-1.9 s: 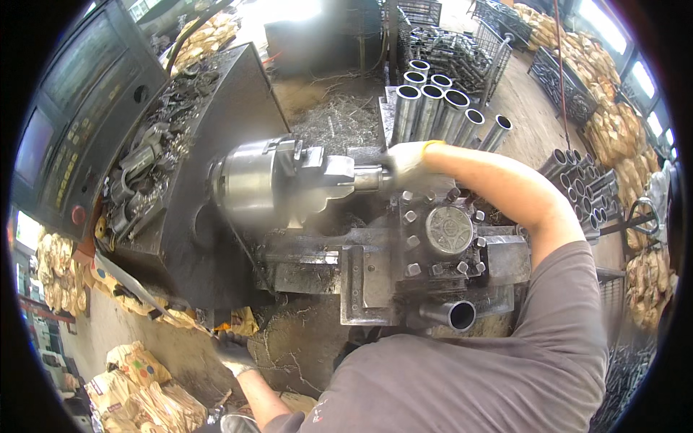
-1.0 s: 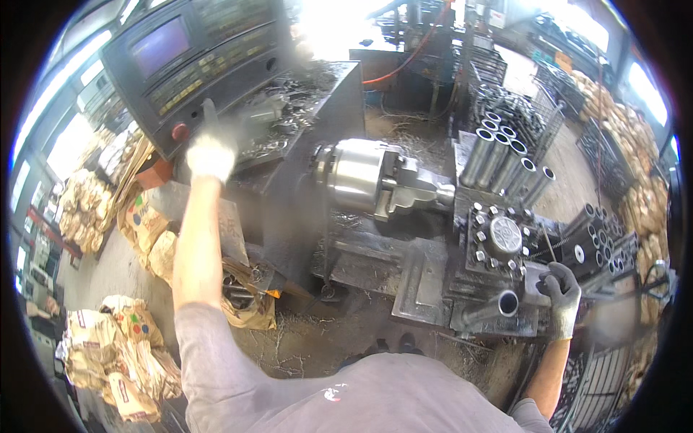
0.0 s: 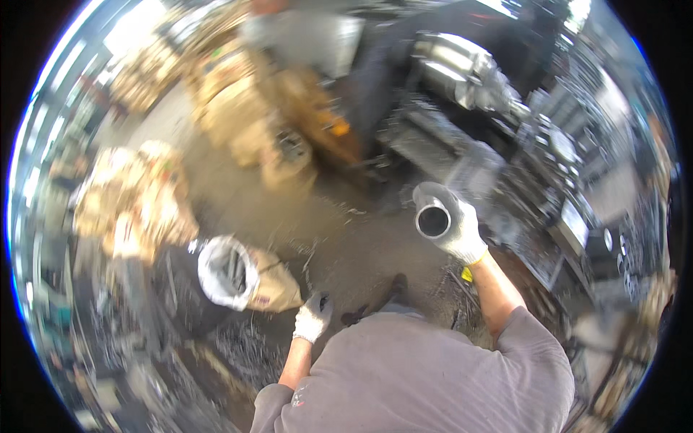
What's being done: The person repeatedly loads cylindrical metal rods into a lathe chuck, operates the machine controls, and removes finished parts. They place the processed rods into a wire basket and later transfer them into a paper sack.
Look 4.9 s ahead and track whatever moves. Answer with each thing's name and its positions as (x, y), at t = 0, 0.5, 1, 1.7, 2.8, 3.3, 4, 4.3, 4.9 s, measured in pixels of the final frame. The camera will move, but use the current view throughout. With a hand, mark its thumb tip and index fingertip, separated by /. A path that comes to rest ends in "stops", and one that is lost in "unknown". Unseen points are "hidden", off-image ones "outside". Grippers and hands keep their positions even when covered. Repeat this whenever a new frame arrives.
flared steel tube: (433, 214) (211, 379) (197, 414) (184, 419) stops
flared steel tube: hidden hidden hidden hidden outside outside (238, 424) (222, 295) hidden
left hand: (329, 302)/(326, 297) (301, 407)/(303, 406) outside outside outside outside outside outside outside/(226, 428)
right hand: (420, 219)/(426, 190) (228, 381)/(219, 372) (206, 406)/(198, 405) outside outside outside (245, 408)/(241, 399) (237, 295)/(238, 288) (208, 417)/(197, 411)

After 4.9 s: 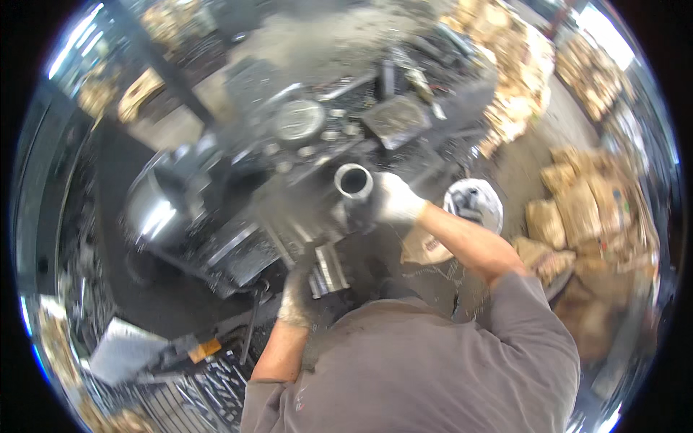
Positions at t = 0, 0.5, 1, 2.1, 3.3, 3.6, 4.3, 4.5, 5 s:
flared steel tube: (353, 193) (264, 279) (196, 157) (220, 154) (210, 159) hidden hidden hidden hidden
half-round metal clamping sleeve: (327, 271) (255, 283) hidden hidden hidden hidden hidden hidden hidden
half-round metal clamping sleeve: (303, 225) (291, 222) (209, 152) hidden hidden hidden hidden hidden hidden
left hand: (304, 249)/(324, 240) (223, 259)/(248, 246) (199, 263)/(199, 239) (218, 360)/(223, 356) (233, 271)/(230, 273) (377, 415)/(378, 413) (570, 319)/(579, 316) (537, 373)/(545, 369) outside
right hand: (353, 226)/(349, 194) (293, 235)/(298, 223) (229, 162)/(204, 133) (243, 144)/(236, 132) (318, 278)/(304, 269) (313, 372)/(303, 371) outside outside outside

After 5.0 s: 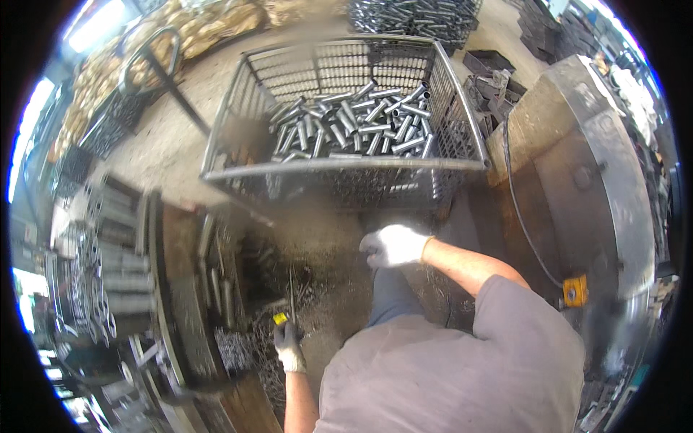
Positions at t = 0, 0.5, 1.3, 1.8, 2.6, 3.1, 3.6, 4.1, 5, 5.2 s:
flared steel tube: hidden hidden (413, 95) (300, 173) outside outside outside outside stops
flared steel tube: hidden (410, 98) (413, 110) (329, 174) outside outside stops
left hand: (289, 321)/(288, 320) (327, 171)/(320, 166) (334, 159)/(330, 163) (325, 207)/(302, 189) outside outside outside outside stops
right hand: (372, 261)/(366, 248) (415, 97)/(420, 99) (421, 97)/(427, 100) (334, 170)/(347, 162) outside outside outside outside outside outside

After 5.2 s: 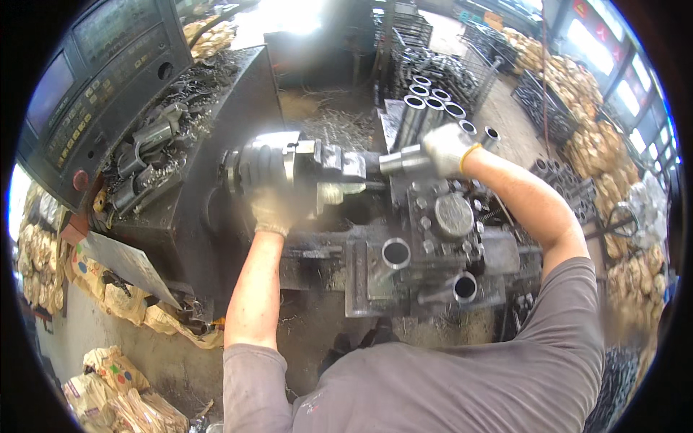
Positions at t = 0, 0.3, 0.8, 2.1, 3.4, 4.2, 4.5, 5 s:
flared steel tube: (409, 161) (344, 269) (372, 318) (514, 242) stops
flared steel tube: (390, 263) (390, 263) (390, 263) (311, 303) (374, 178) stops
half-round metal clamping sleeve: hidden hidden (336, 324) (297, 305) hidden hidden hidden hidden
half-round metal clamping sleeve: (417, 158) (370, 256) (364, 286) (352, 282) hidden hidden hidden hidden
left hand: (300, 176)/(280, 142) (355, 285)/(341, 254) (316, 299)/(340, 300) (266, 277)/(303, 272) (241, 323)/(248, 318) (194, 330)/(196, 330) (131, 224)/(123, 214) (170, 206)/(150, 186)
right hand: (439, 170)/(434, 155) (384, 284)/(388, 246) (377, 343)/(372, 325) (344, 298)/(356, 287) (388, 200)/(381, 183) (391, 173)/(383, 144) (534, 250)/(538, 231) (541, 283)/(547, 266)

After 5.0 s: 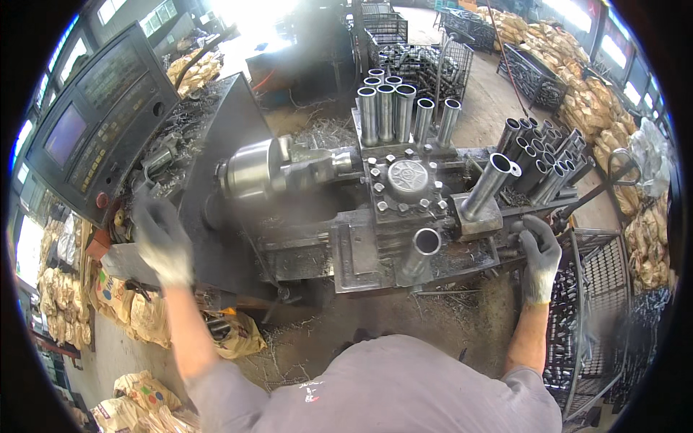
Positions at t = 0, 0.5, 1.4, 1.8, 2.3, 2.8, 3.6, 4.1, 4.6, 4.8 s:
flared steel tube: (486, 187) (469, 172) outside outside hidden hidden hidden hidden hidden hidden
left hand: (167, 209)/(150, 196) (341, 376)/(335, 371) outside outside outside unknown
right hand: (521, 232)/(525, 214) (455, 178)/(464, 165) outside outside unknown

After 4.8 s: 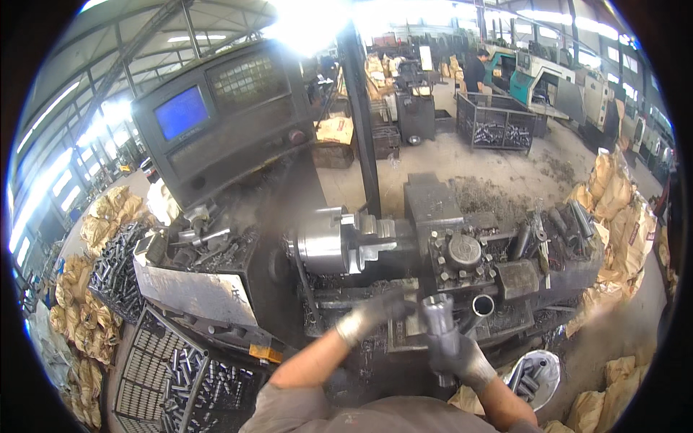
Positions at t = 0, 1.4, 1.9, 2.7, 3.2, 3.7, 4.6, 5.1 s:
flared steel tube: (476, 312) (471, 319) (367, 333) (414, 232) (408, 235) (407, 233) (407, 233) hidden
half-round metal clamping sleeve: hidden (413, 362) (355, 337) hidden hidden hidden hidden hidden
half-round metal clamping sleeve: (444, 344) (420, 322) (410, 310) hidden hidden hidden hidden hidden
left hand: (409, 297)/(412, 283) (408, 333)/(427, 347) (347, 304)/(371, 308) (339, 354)/(340, 347) (255, 368)/(269, 367) (259, 365)/(259, 366) (315, 182)/(297, 155) outside
right hand: (429, 361)/(434, 346) (457, 335)/(461, 322) (408, 321)/(415, 314) (435, 240)/(426, 226) (426, 249)/(428, 241) (422, 230)/(419, 213) (431, 352)/(427, 342) (383, 386)/(375, 382)

